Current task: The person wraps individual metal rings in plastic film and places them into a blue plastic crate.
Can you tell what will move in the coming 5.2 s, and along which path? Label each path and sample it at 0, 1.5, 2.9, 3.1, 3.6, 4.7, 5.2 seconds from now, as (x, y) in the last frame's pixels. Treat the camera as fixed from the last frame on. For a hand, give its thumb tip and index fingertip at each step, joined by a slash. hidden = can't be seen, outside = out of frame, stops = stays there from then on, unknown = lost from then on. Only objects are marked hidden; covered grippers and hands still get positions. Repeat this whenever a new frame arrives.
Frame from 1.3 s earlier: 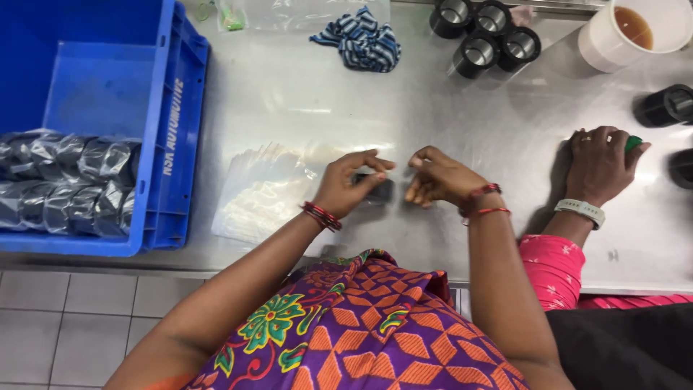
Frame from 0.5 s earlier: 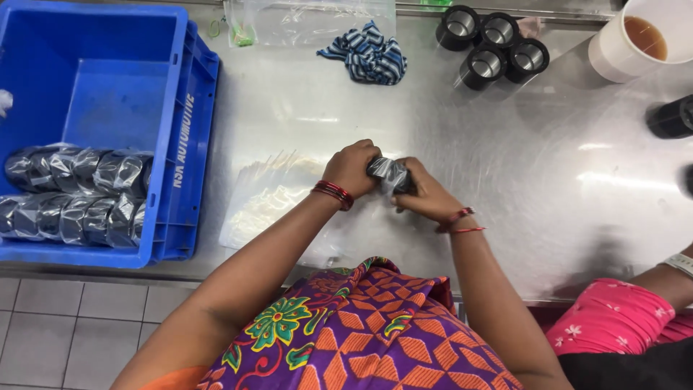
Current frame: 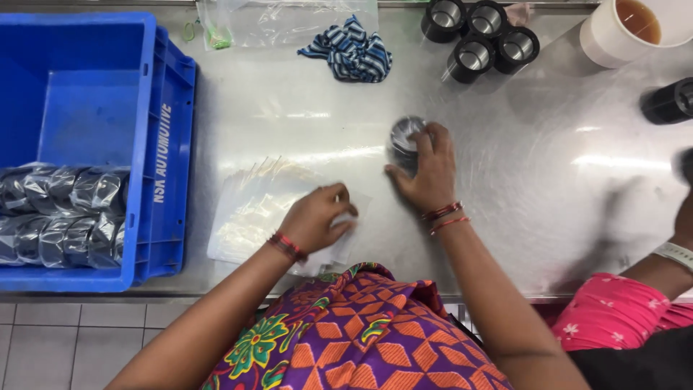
black metal ring: (407, 139) (360, 90) stops
black metal ring: (471, 60) (366, 182) (357, 134) stops
black metal ring: (516, 49) (516, 49) (419, 167) (377, 205) hidden (264, 155) (264, 155)
black metal ring: hidden hidden hidden hidden hidden (403, 110) (396, 193)
left hand: (354, 223)/(355, 211) (363, 202)/(362, 162) (352, 202)/(350, 198) (353, 199)/(351, 195) (367, 200)/(373, 194) (339, 245)/(338, 239) (348, 205)/(346, 203)
right hand: (389, 167)/(412, 137) (368, 188)/(379, 176) (409, 195)/(416, 151) (375, 207)/(385, 182) (378, 216)/(387, 194) (356, 166)/(337, 121) (398, 214)/(391, 166)

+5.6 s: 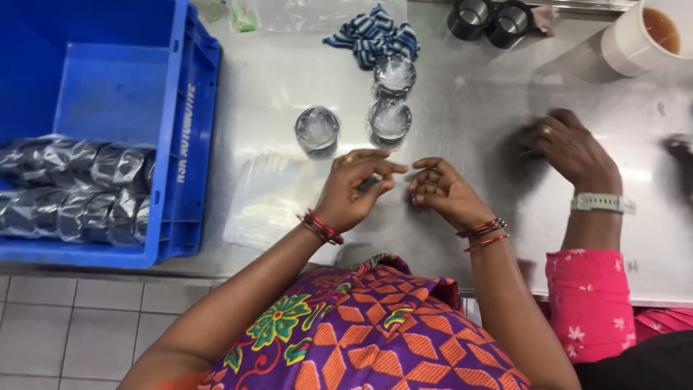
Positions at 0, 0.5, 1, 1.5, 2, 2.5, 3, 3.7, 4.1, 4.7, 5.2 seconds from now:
black metal ring: (368, 184) (390, 185) (389, 181) (344, 144) (338, 138) stops
black metal ring: hidden (452, 111) (452, 111) (452, 111) (441, 161) (379, 194) (379, 189) (452, 182) stops
clear plastic bag: hidden hidden hidden hidden (368, 213) (394, 201) (368, 194) (381, 199) (384, 204) (389, 218) (419, 206)
left hand: (392, 185)/(398, 174) (385, 199)/(384, 161) (376, 191)/(371, 165) (376, 234)/(378, 231) (382, 206)/(379, 205) (398, 198)/(396, 195) (361, 182)/(357, 179) (361, 186)/(357, 178) (370, 190)/(370, 183) (381, 205)/(384, 197) (379, 213)/(375, 193)
right hand: (417, 193)/(417, 164) (395, 183)/(405, 176) (379, 192)/(396, 173) (373, 159)/(356, 134) (429, 186)/(436, 140) (436, 186)/(433, 179) (386, 206)/(385, 178) (449, 205)/(460, 189) (384, 233)/(375, 207) (398, 247)/(408, 240) (445, 215)/(448, 203)

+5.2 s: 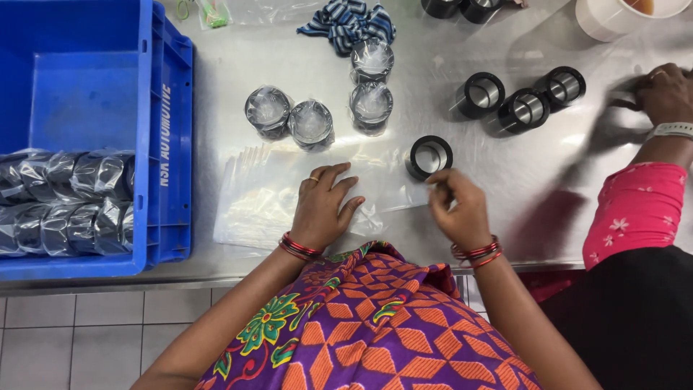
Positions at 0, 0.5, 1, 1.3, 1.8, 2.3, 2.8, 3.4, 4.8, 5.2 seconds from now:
black metal ring: (429, 158) (428, 158) (404, 192) (343, 184) (363, 205) (357, 193) (225, 160) (154, 184) hidden hidden
black metal ring: (479, 94) (479, 94) (479, 94) (479, 94) (479, 94) (479, 94) (479, 94) (479, 94) hidden (439, 170)
left hand: (360, 201)/(354, 181) (385, 198)/(381, 197) (382, 189)/(383, 184) (373, 179)/(369, 177) (358, 216)/(364, 174) (356, 203)/(352, 169) (284, 241)/(284, 233) (287, 258)/(289, 247) (461, 153)/(457, 150) (422, 187)/(426, 137)
right hand: (427, 196)/(428, 184) (415, 183)/(431, 134) (418, 186)/(421, 184) (404, 209)/(397, 179) (376, 196)/(382, 183) (367, 197)/(376, 181) (273, 152)/(245, 128) (203, 173)/(168, 182) (470, 181)/(464, 149) (425, 170)/(439, 160)

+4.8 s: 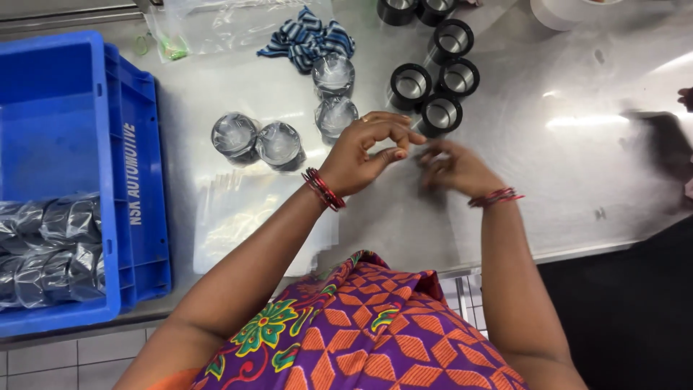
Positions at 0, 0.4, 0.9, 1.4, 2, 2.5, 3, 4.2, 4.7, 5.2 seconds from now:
black metal ring: hidden (388, 173) (383, 177) (319, 126) stops
black metal ring: (409, 87) (409, 87) (409, 87) (409, 87) (380, 175) (334, 183) (347, 188) (363, 94) stops
black metal ring: (440, 115) (440, 115) (440, 115) (440, 115) (440, 115) (440, 115) (440, 115) (387, 185) (341, 185) (347, 188)
left hand: (405, 154)/(401, 152) (379, 191)/(377, 142) (367, 189)/(362, 151) (330, 234)/(330, 228) (334, 196)/(332, 192) (351, 182)/(351, 175) (336, 198)/(337, 173) (340, 191)/(337, 189) (338, 175)/(335, 171) (337, 191)/(334, 176)
right hand: (431, 179)/(423, 148) (385, 173)/(397, 162) (391, 175)/(396, 167) (361, 138)/(345, 108) (382, 203)/(370, 155) (371, 207)/(361, 169) (353, 189)/(362, 177) (381, 203)/(405, 143) (357, 205)/(348, 172) (350, 209)/(350, 179)

